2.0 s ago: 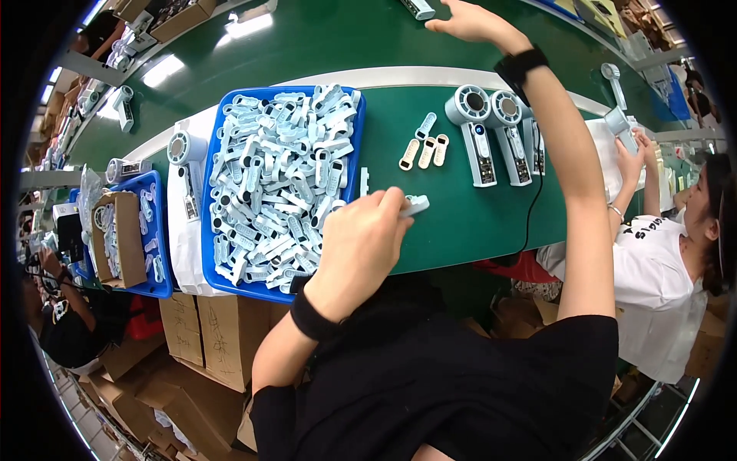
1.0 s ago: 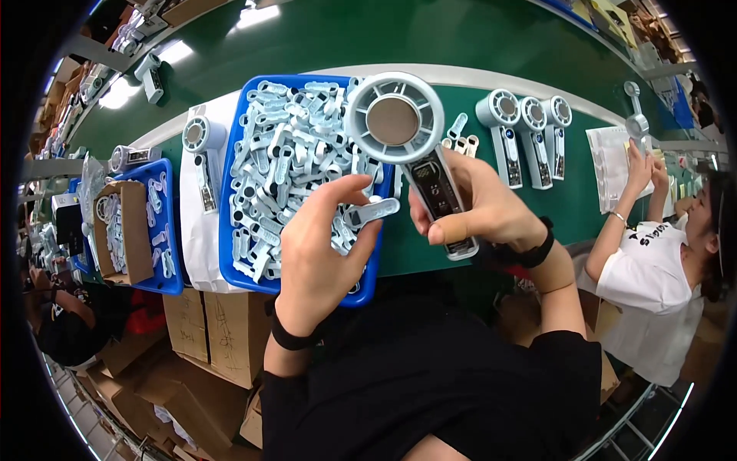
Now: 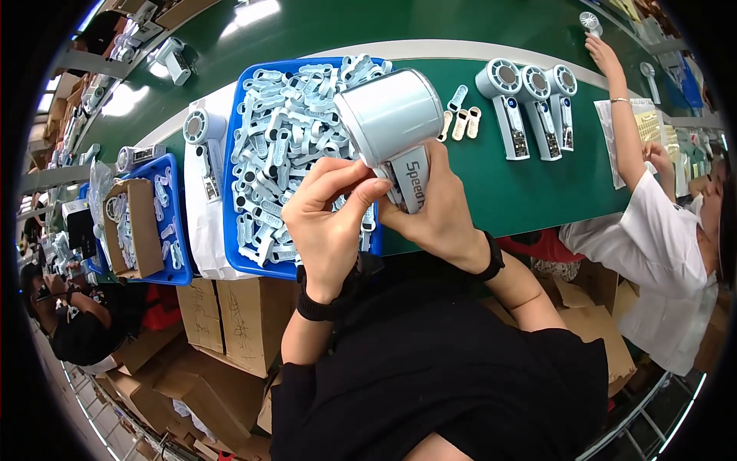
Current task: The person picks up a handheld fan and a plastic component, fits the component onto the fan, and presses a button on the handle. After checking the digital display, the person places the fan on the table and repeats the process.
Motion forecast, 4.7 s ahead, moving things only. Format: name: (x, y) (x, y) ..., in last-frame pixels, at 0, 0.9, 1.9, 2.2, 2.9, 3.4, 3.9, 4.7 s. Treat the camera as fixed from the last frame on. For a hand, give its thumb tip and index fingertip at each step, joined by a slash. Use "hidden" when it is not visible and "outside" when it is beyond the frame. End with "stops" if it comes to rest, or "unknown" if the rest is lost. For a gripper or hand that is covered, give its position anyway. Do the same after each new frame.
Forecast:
light blue handheld fan: (398, 138) (396, 173) (565, 102) (557, 97) stops
light blue handheld fan: (173, 60) (173, 60) (173, 60) (173, 60) (254, 6) (156, 58) (342, 147) (369, 131)
light blue plastic button panel: (381, 180) (413, 207) (569, 112) stops
light blue plastic button panel: hidden hidden hidden (360, 189) (301, 193) (290, 185) (356, 181) (365, 175)
left hand: (382, 187)/(368, 164) (386, 193)/(352, 125) (376, 196)/(364, 183) (365, 193)/(357, 187) (299, 200)/(292, 170) (299, 199)/(285, 166) (356, 193)/(344, 166) (364, 178)/(354, 159)
right hand: (373, 204)/(406, 133) (399, 237)/(379, 175) (558, 117)/(558, 111) (566, 100)/(580, 86) (270, 28)/outside (367, 6)/(337, 28) (358, 218)/(371, 130) (352, 209)/(389, 126)

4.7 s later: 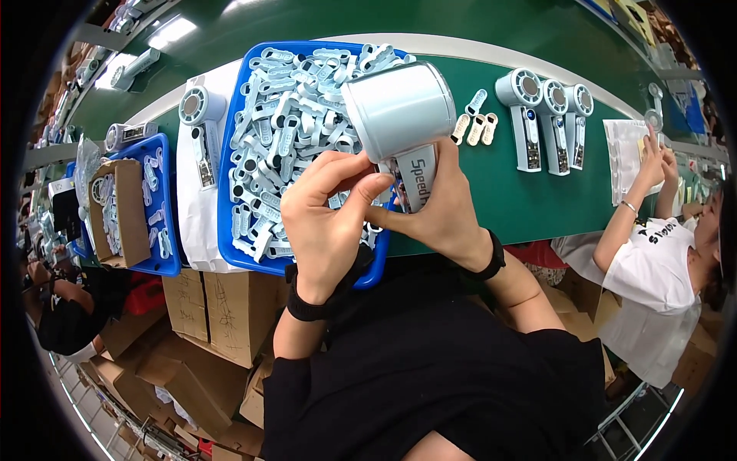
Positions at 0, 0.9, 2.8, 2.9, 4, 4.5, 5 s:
light blue handheld fan: (408, 135) (403, 180) (429, 203) (430, 203) (436, 208) (453, 193) (458, 185)
light blue plastic button panel: (385, 176) (413, 218) (442, 228) (443, 227) (450, 229) (461, 220) (464, 213)
left hand: (383, 179)/(374, 158) (421, 216)/(405, 130) (417, 216)/(352, 136) (421, 218)/(352, 138) (435, 251)/(411, 209) (368, 210)/(341, 169) (347, 208)/(339, 182)
right hand: (365, 210)/(415, 126) (400, 252)/(379, 173) (442, 250)/(441, 176) (446, 250)/(442, 177) (465, 244)/(441, 191) (469, 240)/(453, 177) (462, 245)/(462, 171)

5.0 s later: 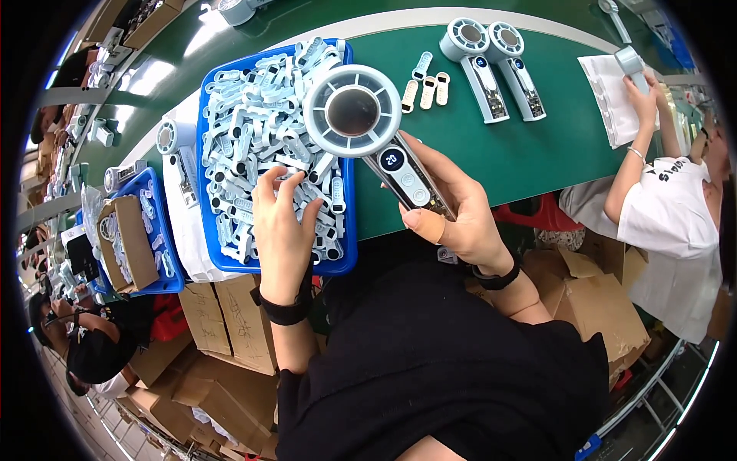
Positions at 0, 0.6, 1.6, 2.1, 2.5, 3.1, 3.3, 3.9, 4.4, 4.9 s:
light blue handheld fan: (380, 145) (547, 56) (530, 57) stops
light blue handheld fan: (242, 6) hidden outside (339, 121) (343, 122) (351, 118) (346, 122) (334, 144) (337, 149) (339, 155)
light blue plastic button panel: (404, 175) (558, 66) (545, 65) (535, 66) stops
light blue plastic button panel: hidden hidden hidden (319, 167) (321, 160) (335, 157) (336, 160) (349, 188) (354, 192) (361, 200)
left hand: (314, 199)/(298, 175) (304, 198)/(288, 179) (258, 204)/(261, 177) (305, 178)/(307, 146) (324, 173)/(307, 141) (331, 160)/(321, 143) (336, 161)/(310, 124) (338, 179)/(303, 118) (340, 185)/(322, 124) (349, 190)/(294, 103)
right hand: (408, 210)/(401, 134) (552, 75)/(548, 70) outside (329, 200)/(315, 133) (324, 209)/(338, 117) (328, 183)/(357, 107) (332, 190)/(342, 118) (337, 210)/(327, 140) (342, 224)/(329, 148) (346, 227)/(329, 158)

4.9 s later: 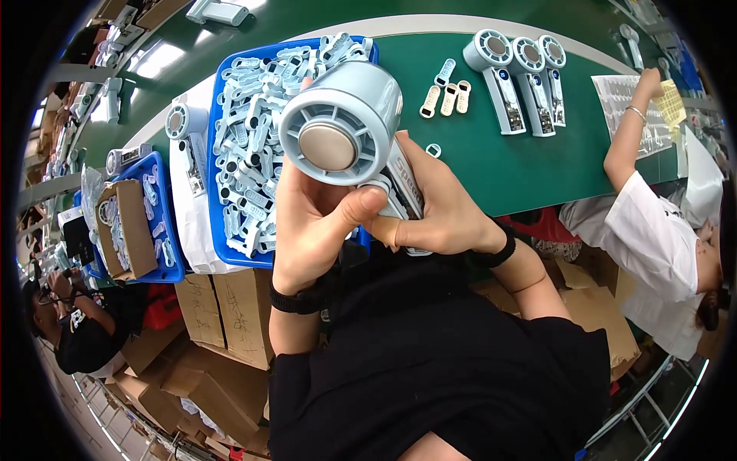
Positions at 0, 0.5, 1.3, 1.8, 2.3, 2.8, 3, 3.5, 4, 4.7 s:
light blue handheld fan: (366, 154) (361, 155) (378, 160) (375, 198) (394, 170) (399, 154) (405, 153) (404, 153) (446, 124) (561, 83)
light blue plastic button panel: (389, 202) (382, 203) (407, 197) (420, 231) (429, 210) (431, 190) (435, 190) (432, 191) (460, 156) (557, 86)
light blue plastic button panel: hidden hidden hidden hidden hidden hidden hidden hidden (329, 203) (310, 190)
left hand: (383, 192)/(325, 97) (372, 188)/(329, 102) (386, 193)/(291, 83) (403, 238)/(402, 199) (368, 228)/(270, 172) (338, 208)/(332, 181) (344, 214)/(339, 187) (338, 213)/(335, 195) (329, 213)/(323, 195) (313, 196)/(311, 173)
right hand: (372, 228)/(357, 156) (370, 233)/(351, 148) (400, 248)/(367, 189) (423, 286)/(379, 228) (429, 261)/(398, 216) (432, 234)/(411, 212) (431, 233)/(411, 211) (425, 244)/(410, 206) (443, 200)/(412, 150) (554, 83)/(556, 76)

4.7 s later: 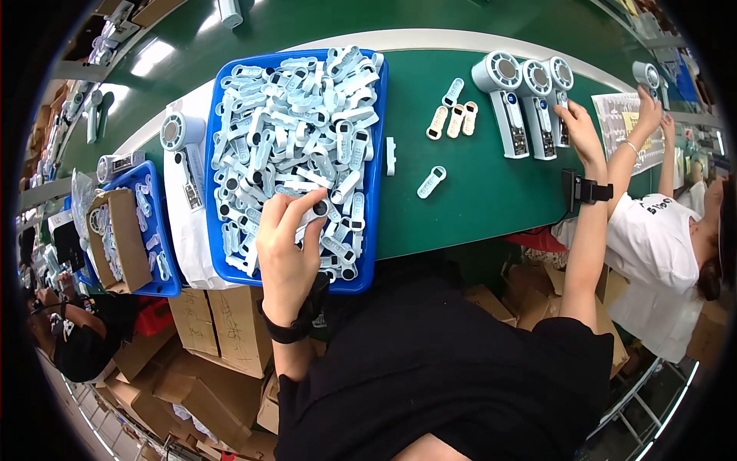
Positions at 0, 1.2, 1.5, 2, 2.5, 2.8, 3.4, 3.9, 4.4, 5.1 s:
light blue handheld fan: hidden (477, 85) (413, 148) (393, 139) (381, 172) (386, 176) (409, 185) (477, 146) (576, 101) hidden
light blue handheld fan: (229, 10) (229, 10) hidden hidden hidden hidden hidden hidden hidden outside
light blue plastic button panel: (314, 212) (329, 191) (383, 176) (375, 181) (390, 218) (404, 213) (423, 218) (488, 176) (576, 110) hidden
left hand: (317, 217)/(316, 195) (331, 205)/(314, 166) (384, 188)/(371, 156) (375, 184)/(368, 173) (396, 209)/(385, 137) (408, 206)/(383, 135) (404, 198)/(370, 127) (355, 185)/(327, 141) (320, 197)/(319, 177) (288, 192)/(282, 167)
right hand: (555, 101)/(557, 92) (509, 102)/(463, 88) (394, 220)/(398, 151) (364, 206)/(403, 139) (377, 239)/(373, 164) (390, 244)/(375, 181) (420, 256)/(390, 213) (475, 193)/(459, 138) (573, 109)/(574, 104) outside

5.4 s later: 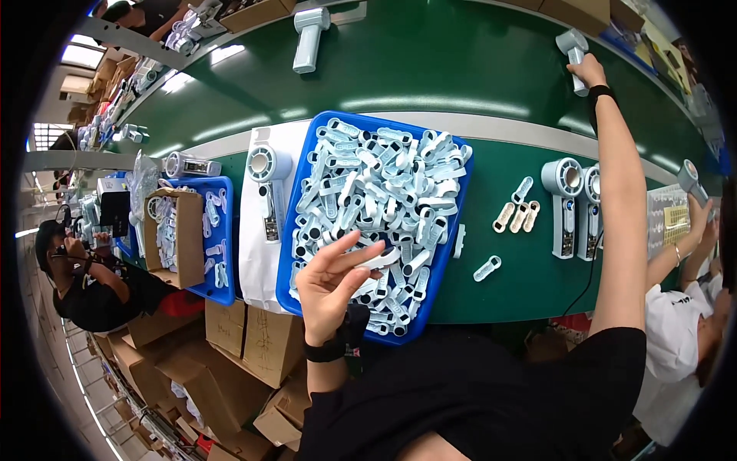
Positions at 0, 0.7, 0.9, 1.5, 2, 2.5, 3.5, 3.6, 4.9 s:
light blue handheld fan: (576, 59) (498, 236) (479, 236) (476, 228) (452, 264) (455, 362) (458, 282) (463, 283) (622, 196)
light blue plastic button panel: (379, 260) (438, 261) (454, 260) (453, 259) (453, 301) (459, 303) (471, 308) (474, 308) (621, 205)
left hand: (363, 271)/(360, 241) (437, 271)/(431, 234) (452, 269)/(450, 243) (451, 265)/(447, 242) (457, 302)/(450, 231) (472, 353)/(467, 309) (441, 303)/(412, 234) (433, 297)/(410, 237) (417, 283)/(408, 262)
right hand: (564, 57)/(577, 56) (471, 303)/(472, 229) (440, 297)/(471, 230) (435, 277)/(480, 225) (439, 318)/(445, 260) (484, 359)/(496, 269) (472, 327)/(491, 261) (472, 326)/(485, 260) (628, 194)/(642, 188)

